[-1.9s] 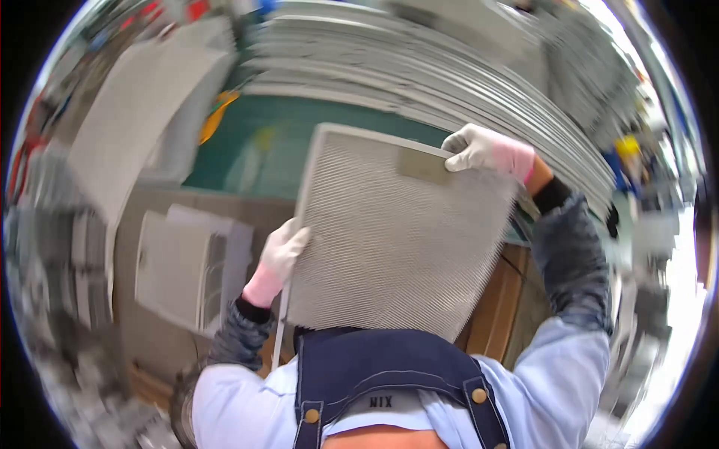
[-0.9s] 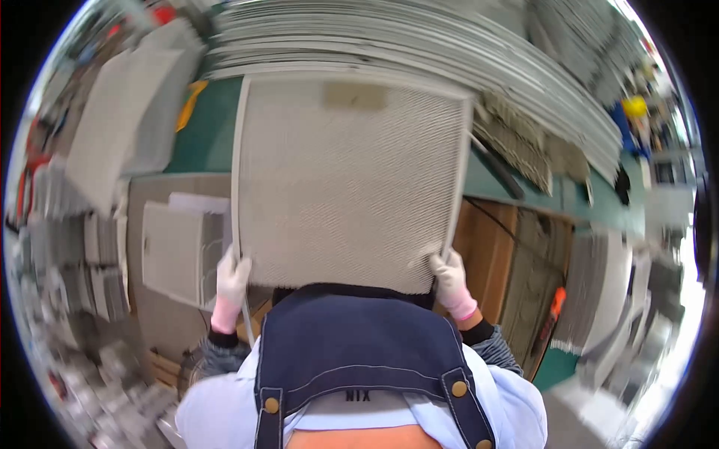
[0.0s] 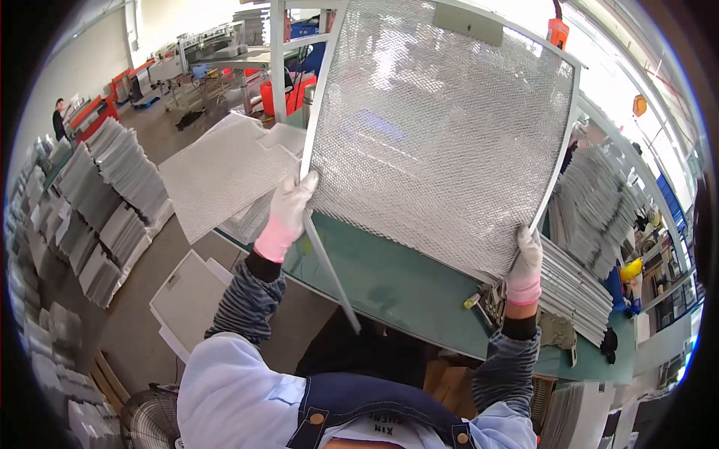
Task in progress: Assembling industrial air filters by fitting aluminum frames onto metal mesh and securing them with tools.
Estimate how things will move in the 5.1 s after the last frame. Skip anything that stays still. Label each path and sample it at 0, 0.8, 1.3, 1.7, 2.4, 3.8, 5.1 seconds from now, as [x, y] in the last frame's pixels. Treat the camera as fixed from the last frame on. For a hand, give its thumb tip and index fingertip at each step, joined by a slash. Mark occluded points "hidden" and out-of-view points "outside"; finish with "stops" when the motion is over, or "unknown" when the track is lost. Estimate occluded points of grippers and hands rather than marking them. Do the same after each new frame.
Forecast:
aluminum-framed mesh filter: [438, 135] [413, 173] [406, 312] [401, 338] [414, 341] [420, 264] [373, 332]
left hand: [314, 177]/[320, 170] [296, 233]/[291, 213] [316, 384]/[335, 372] [420, 294]/[415, 277] [446, 311]/[439, 304] [349, 251]/[354, 231] [337, 273]/[363, 255]
right hand: [520, 224]/[514, 211] [525, 242]/[514, 226] [485, 308]/[474, 299] [462, 316]/[459, 311] [476, 331]/[475, 328] [517, 274]/[511, 248] [537, 296]/[510, 273]

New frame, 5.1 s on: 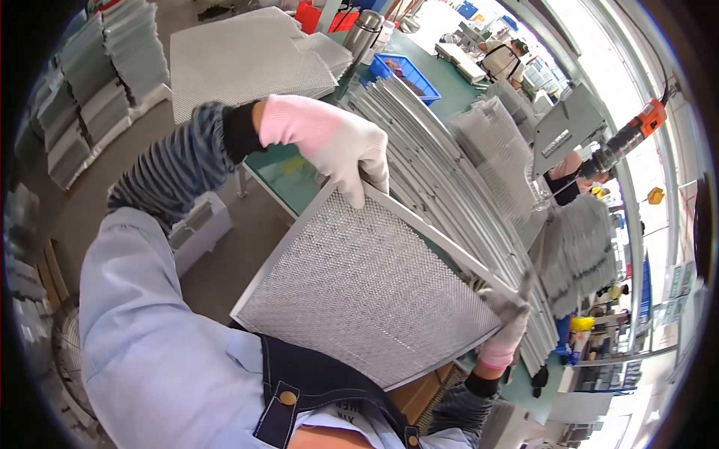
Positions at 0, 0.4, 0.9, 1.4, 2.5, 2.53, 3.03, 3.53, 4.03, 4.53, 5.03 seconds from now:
aluminum-framed mesh filter: [362, 286] [377, 291] [393, 299] [413, 314] [386, 304] [385, 305] [385, 282] [417, 165] [438, 164] [437, 152] [452, 148]
small hammer with black handle: [458, 296] [458, 296] [458, 296] [458, 296] [458, 296] [458, 296] [458, 296] [458, 296] [458, 296] [451, 321] [565, 237]
left hand: [349, 206]/[379, 198] [438, 266]/[452, 260] [435, 265]/[430, 256] [457, 293]/[449, 286] [430, 284]/[427, 268] [430, 284]/[427, 269] [346, 205]/[366, 191] [288, 146]/[295, 149] [504, 230]/[518, 194] [491, 213]/[505, 184] [500, 200]/[515, 180]
right hand: [531, 308]/[509, 275] [522, 287]/[507, 260] [466, 301]/[495, 292] [488, 329]/[503, 321] [454, 310]/[480, 302] [455, 309]/[478, 303] [493, 313]/[488, 298] [564, 245]/[557, 236] [523, 229]/[520, 215] [436, 290]/[442, 285] [539, 227]/[538, 213]

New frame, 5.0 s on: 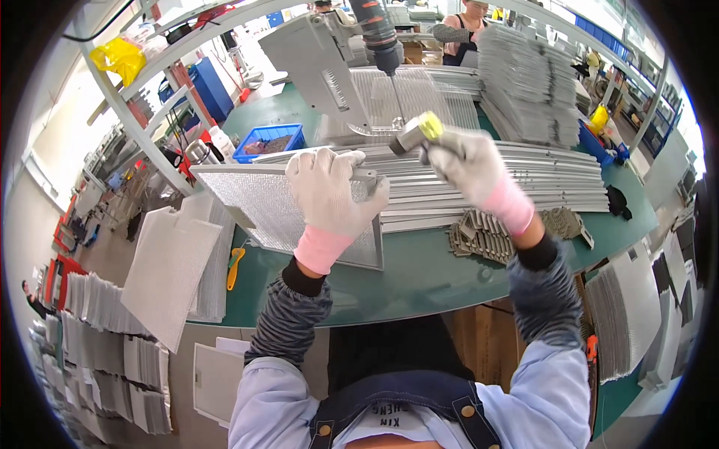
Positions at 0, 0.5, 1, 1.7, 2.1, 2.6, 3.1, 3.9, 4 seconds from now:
aluminum-framed mesh filter: [290, 211] [299, 208] [285, 208] [282, 206] [277, 211] [282, 206] [278, 204] [283, 197] [281, 199]
small hammer with black handle: [449, 146] [416, 75] [391, 136] [439, 158] [452, 290] stops
orange electric screwdriver with gray screw feeder: [343, 56] [343, 56] [343, 56] [343, 56] [343, 56] [333, 51] [299, 68] [348, 51] [360, 30]
left hand: [378, 180]/[362, 157] [384, 178]/[363, 167] [386, 171]/[358, 167] [384, 169]/[356, 165] [383, 173]/[360, 160] [387, 170]/[360, 168] [388, 169]/[370, 158] [399, 170]/[380, 164] [400, 171]/[381, 161]
right hand: [432, 156]/[419, 145] [394, 124]/[376, 116] [389, 138]/[369, 126] [430, 165]/[424, 162] [437, 128]/[448, 117] outside outside outside outside

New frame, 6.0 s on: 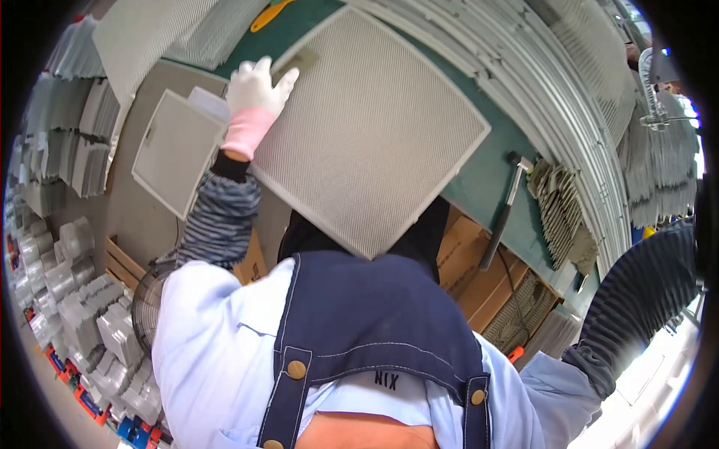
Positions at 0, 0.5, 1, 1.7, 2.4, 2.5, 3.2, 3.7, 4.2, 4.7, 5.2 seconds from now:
aluminum-framed mesh filter: [365, 132] [569, 348] [506, 218] [460, 187] [475, 228] [466, 226] [396, 156] [388, 168] [408, 167] [404, 163] [387, 164]
small hammer with black handle: [503, 211] [503, 211] [503, 211] [503, 211] [503, 211] [503, 211] [503, 211] [521, 185] [536, 169] [519, 159] [532, 185]
orange electric screwdriver with gray screw feeder: hidden hidden [659, 141] [576, 68] [650, 203] [638, 183] hidden hidden hidden hidden hidden
left hand: [295, 69]/[269, 57] [457, 134]/[475, 114] [474, 158]/[473, 141] [469, 164]/[481, 132] [474, 172]/[506, 126] [468, 164]/[484, 122] [269, 84]/[279, 81] [275, 119]/[282, 121] [457, 141]/[473, 98] [456, 142]/[475, 103] [269, 141]/[299, 109]

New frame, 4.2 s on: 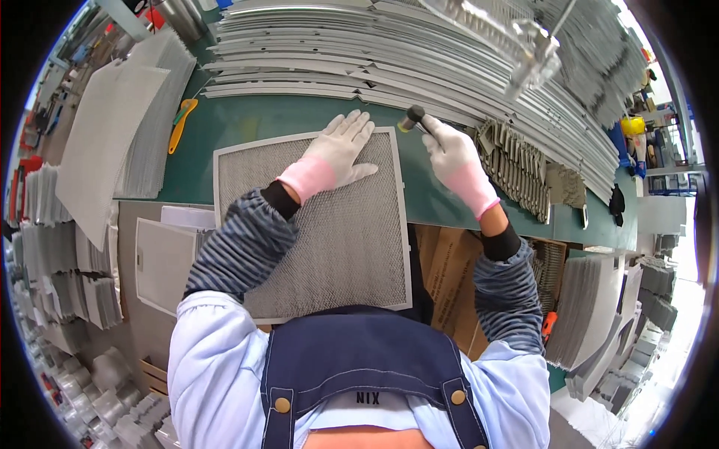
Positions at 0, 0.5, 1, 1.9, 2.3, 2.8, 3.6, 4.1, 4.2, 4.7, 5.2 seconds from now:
aluminum-framed mesh filter: [315, 224] [314, 227] [315, 222] [486, 119] [373, 94] [224, 105] [176, 262] [161, 271] stops
small hammer with black handle: [449, 152] [436, 150] [463, 168] stops
notched metal mesh sheet: hidden hidden hidden hidden hidden hidden [93, 153] [93, 153] [93, 153] [111, 123] [92, 144]
left hand: [373, 168]/[368, 121] [373, 169]/[371, 125] [223, 245]/[230, 211] [320, 98]/[320, 84] [224, 158]/[228, 152] [105, 253]/[105, 237] [192, 308]/[194, 313] [173, 101]/[151, 81] [170, 82]/[148, 66] [99, 49]/[90, 58] [191, 80]/[168, 60]
right hand: [426, 137]/[422, 116] [410, 133]/[404, 115] [420, 250]/[413, 214] [515, 227]/[514, 235] [447, 194]/[443, 182] [434, 186]/[430, 171] [449, 178]/[445, 168] [445, 133]/[443, 126] [481, 66]/[482, 60] [532, 8]/outside [610, 66]/[612, 36]

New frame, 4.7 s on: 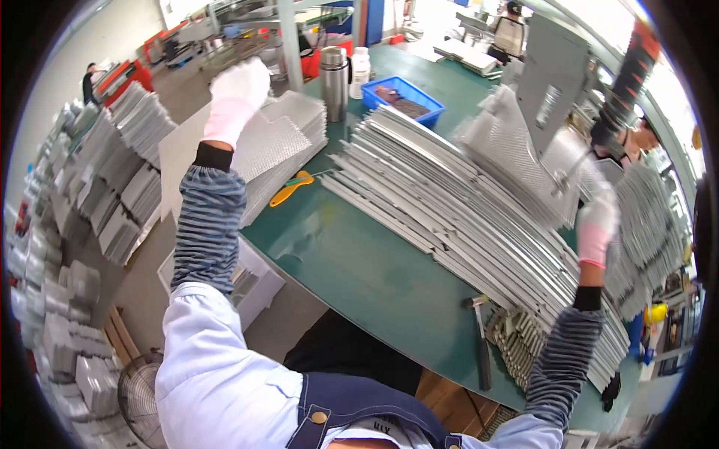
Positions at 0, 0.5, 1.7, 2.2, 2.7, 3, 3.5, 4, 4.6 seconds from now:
notched metal mesh sheet: [242, 146] [218, 149] [122, 123] [86, 156] [385, 315] [378, 314] [397, 307] [401, 299] [395, 299]
thin notched metal mesh sheet: hidden [631, 227] [665, 369] [571, 385] [393, 357] [400, 320] [401, 315] [393, 295] [386, 295]
left hand: [264, 73]/[253, 72] [318, 161]/[308, 129] [96, 56]/[89, 50] [57, 231]/[54, 222] [355, 209]/[365, 205] [377, 208]/[389, 198] [372, 207]/[388, 207] [359, 196]/[369, 191] [359, 198]/[368, 192]
right hand: [596, 207]/[599, 183] [643, 264]/[654, 234] unknown

